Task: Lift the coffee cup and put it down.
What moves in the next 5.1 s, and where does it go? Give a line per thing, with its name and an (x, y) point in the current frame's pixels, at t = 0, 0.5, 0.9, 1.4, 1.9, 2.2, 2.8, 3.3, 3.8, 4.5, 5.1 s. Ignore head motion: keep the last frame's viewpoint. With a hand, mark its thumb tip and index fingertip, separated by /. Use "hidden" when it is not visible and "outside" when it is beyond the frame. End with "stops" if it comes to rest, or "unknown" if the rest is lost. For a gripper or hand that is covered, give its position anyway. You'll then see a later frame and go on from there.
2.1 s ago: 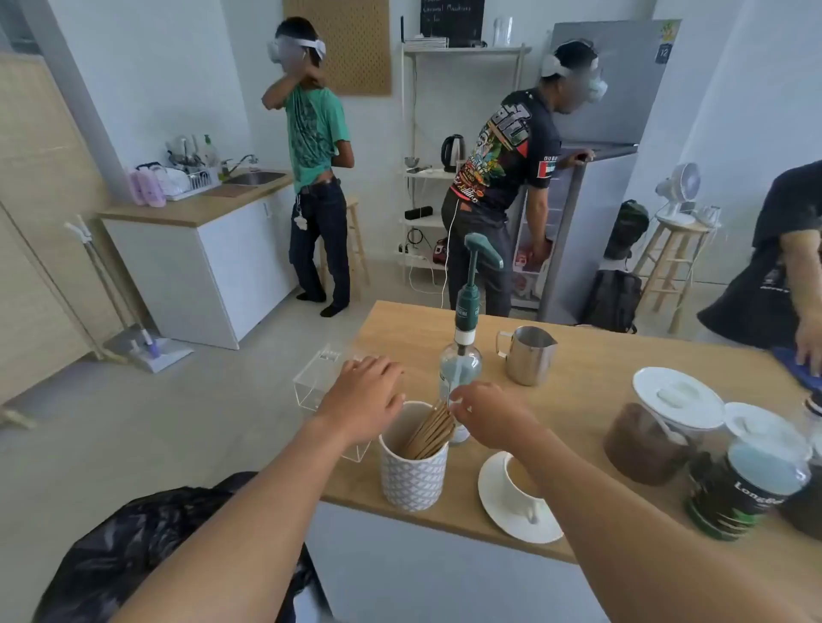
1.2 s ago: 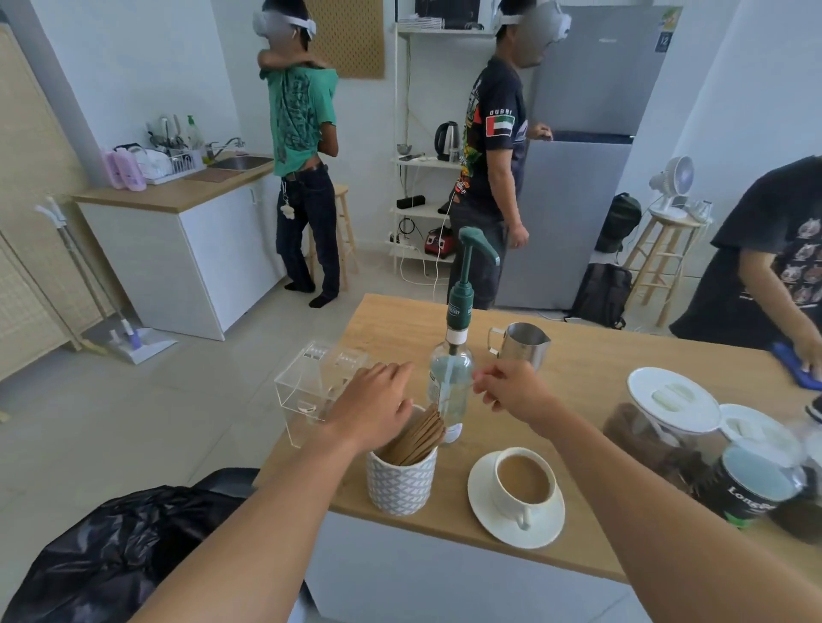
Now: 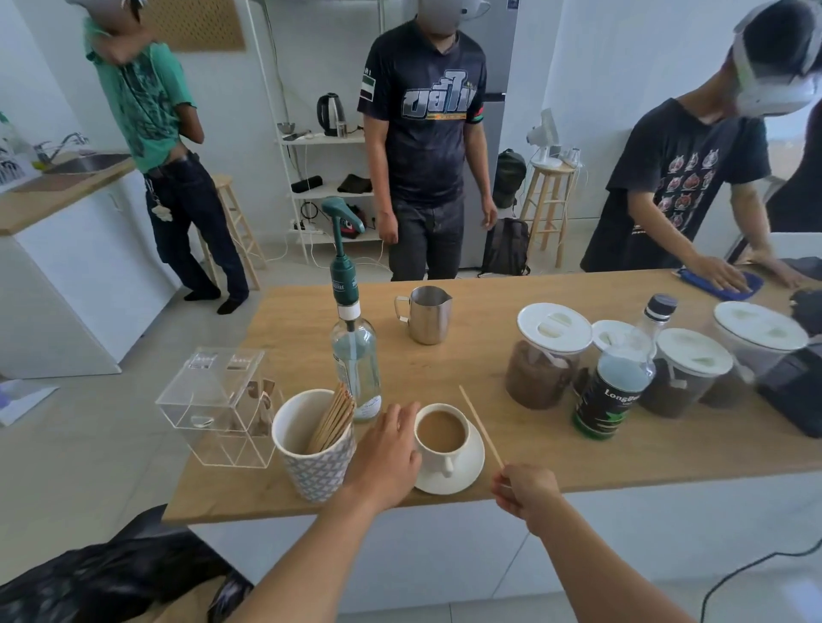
wooden stirrer: (482, 428) (477, 442) (474, 446) stops
white coffee cup: (441, 438) (441, 438) (441, 438) (441, 438) (441, 438) (441, 438) (442, 437) (443, 430) (439, 386) (392, 331) (395, 307)
left hand: (414, 443)/(418, 400) (411, 458)/(409, 410) (405, 462)/(396, 420) (405, 465)/(399, 423) (407, 474)/(397, 433) (419, 466)/(400, 418) (449, 468)/(430, 416) (444, 463)/(426, 411) (436, 418)/(426, 368) (369, 364)/(383, 315) (353, 166)/(328, 177)
right hand: (509, 475)/(499, 477) (499, 488)/(486, 490) (488, 495)/(479, 496) (491, 490)/(484, 495) (506, 485)/(500, 492) (488, 453)/(490, 442) (450, 465)/(448, 419) (445, 457)/(445, 418) (433, 422)/(451, 370) (375, 371)/(394, 307) (376, 345)/(397, 285)

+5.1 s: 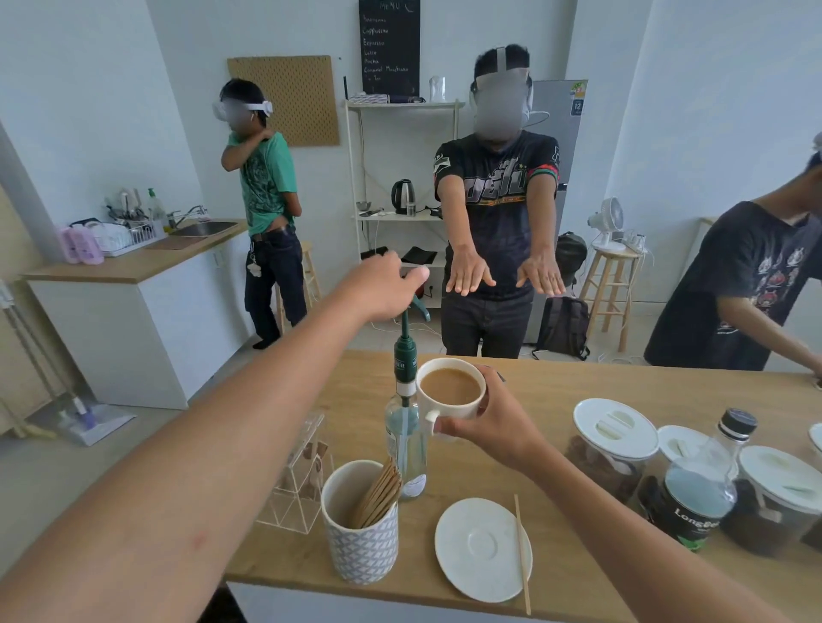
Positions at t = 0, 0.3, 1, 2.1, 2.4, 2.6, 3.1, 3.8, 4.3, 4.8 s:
white coffee cup: (451, 393) (446, 376) (440, 365) (441, 370) (453, 381) (463, 392) (491, 433) (499, 498) (486, 524) (483, 531)
left hand: (426, 267)/(403, 271) (424, 287)/(424, 297) (422, 290)/(420, 305) (422, 277)/(408, 275) (391, 317)/(386, 320) (405, 374)/(409, 365) (480, 473)/(483, 416) (495, 538)/(492, 481) (491, 559)/(478, 501) (489, 561)/(478, 505)
right hand: (429, 428)/(454, 370) (425, 408)/(451, 355) (418, 396)/(446, 342) (422, 401)/(449, 351) (434, 417)/(461, 360) (443, 429)/(468, 370) (477, 473)/(495, 409) (488, 541)/(496, 470) (482, 564)/(490, 499) (482, 572)/(485, 502)

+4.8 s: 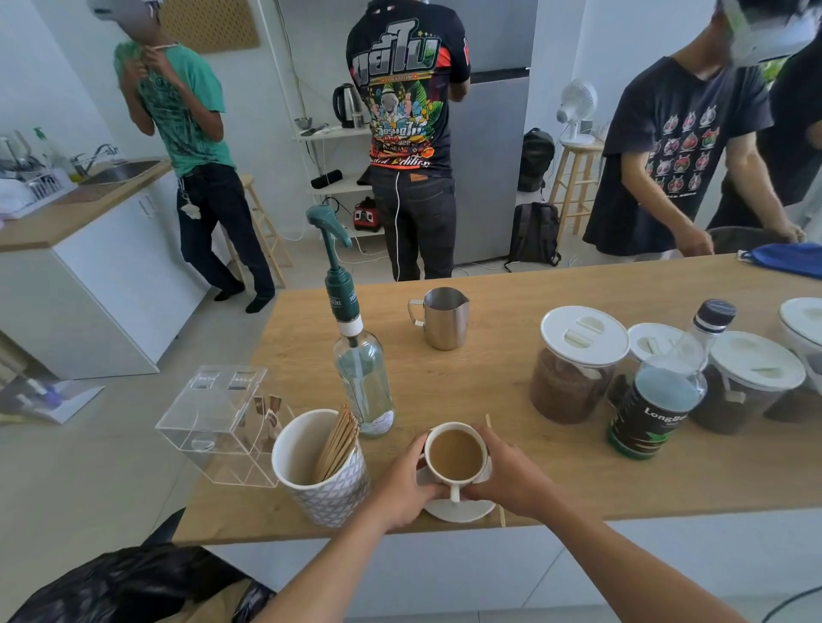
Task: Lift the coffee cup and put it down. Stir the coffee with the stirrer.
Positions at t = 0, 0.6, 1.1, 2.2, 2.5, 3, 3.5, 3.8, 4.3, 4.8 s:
wooden stirrer: (501, 514) (501, 514) (495, 475) (483, 454) (476, 443) (458, 459) (457, 463) (474, 455) (472, 457) (468, 448)
left hand: (462, 488)/(448, 435) (440, 494)/(416, 425) (424, 477)/(407, 441) (424, 482)/(409, 444) stops
right hand: (455, 500)/(454, 431) (481, 500)/(486, 435) (512, 505)/(496, 484) (515, 400)/(517, 400) (513, 390)/(511, 394) (489, 416)/(482, 425) (483, 425)/(476, 433) (495, 413)/(492, 418) stops

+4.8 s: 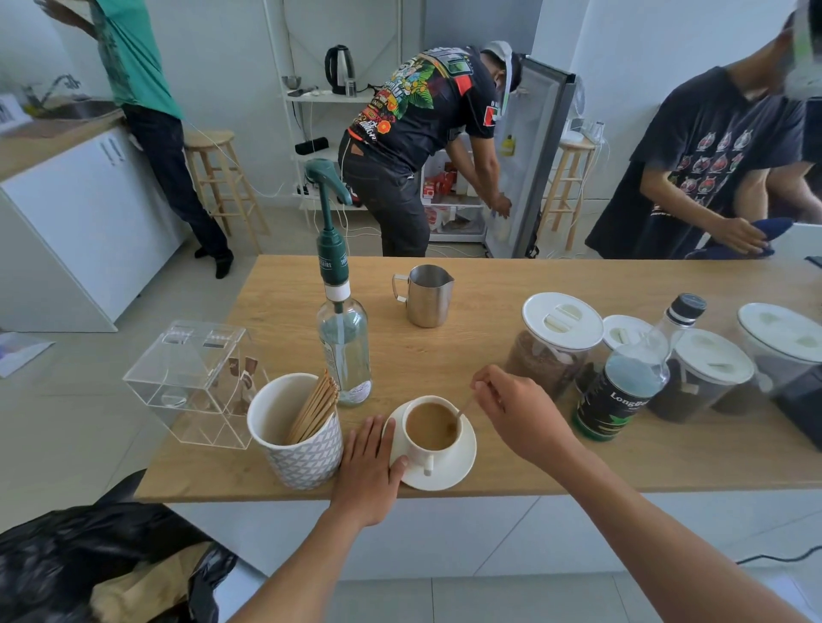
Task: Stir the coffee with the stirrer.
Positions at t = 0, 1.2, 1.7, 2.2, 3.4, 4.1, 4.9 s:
wooden stirrer: (465, 405) (447, 420) (448, 419) (453, 422) (462, 401) (445, 424) (450, 408)
right hand: (478, 383)/(473, 389) (463, 402)/(456, 410) (467, 398)/(458, 409) (467, 400)/(459, 410) (478, 391)/(468, 393) (465, 407)/(455, 418) (469, 400)/(457, 401)

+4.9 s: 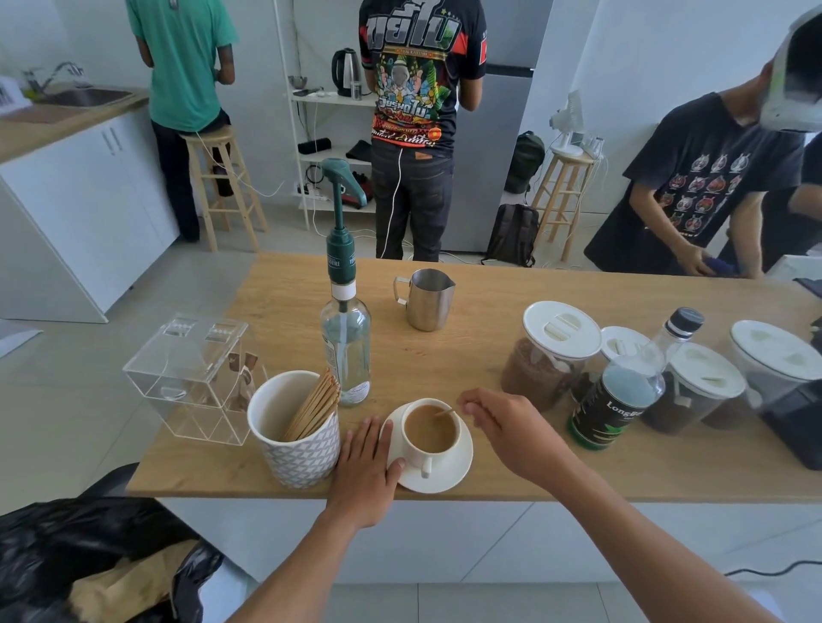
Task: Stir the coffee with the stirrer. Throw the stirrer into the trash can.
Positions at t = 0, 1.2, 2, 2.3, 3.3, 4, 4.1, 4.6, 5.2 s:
wooden stirrer: (451, 411) (459, 464) (452, 479) (459, 486) (184, 596) (97, 589) (103, 582) hidden hidden
left hand: (396, 455)/(385, 416) (391, 480)/(376, 441) (397, 482)/(387, 457) (406, 495)/(392, 514) outside outside outside outside (71, 570)/(48, 616)
right hand: (470, 404)/(458, 405) (498, 514)/(479, 503) (483, 524)/(480, 504) (488, 545)/(478, 530) outside (126, 621)/outside (128, 617)/(133, 614) (158, 588)/(164, 594) (137, 542)/(146, 576)

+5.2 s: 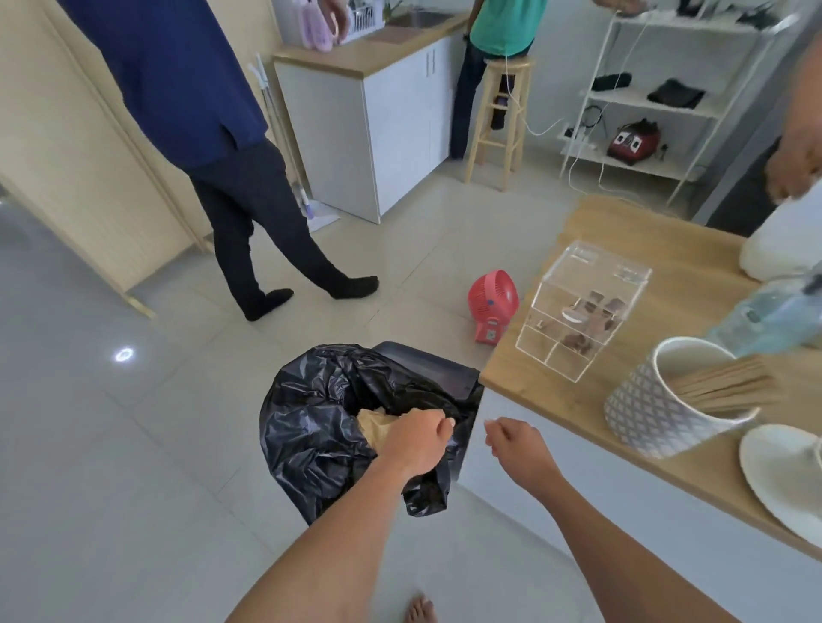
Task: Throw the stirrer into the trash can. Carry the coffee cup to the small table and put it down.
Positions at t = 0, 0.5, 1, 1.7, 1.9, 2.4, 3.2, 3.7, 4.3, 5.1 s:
white coffee cup: (817, 465) (817, 465) (817, 465) (817, 465) (817, 465) outside outside outside hidden hidden
white saucer: (789, 482) (789, 482) (789, 482) (789, 482) (789, 482) (801, 494) outside outside hidden hidden
left hand: (449, 417)/(436, 442) (598, 500)/(587, 505) (809, 567)/(794, 575) (820, 432)/(785, 435) outside/(797, 438) outside/(799, 443) outside outside unknown
right hand: (492, 421)/(494, 451) (674, 526)/(667, 559) outside outside outside outside outside outside unknown

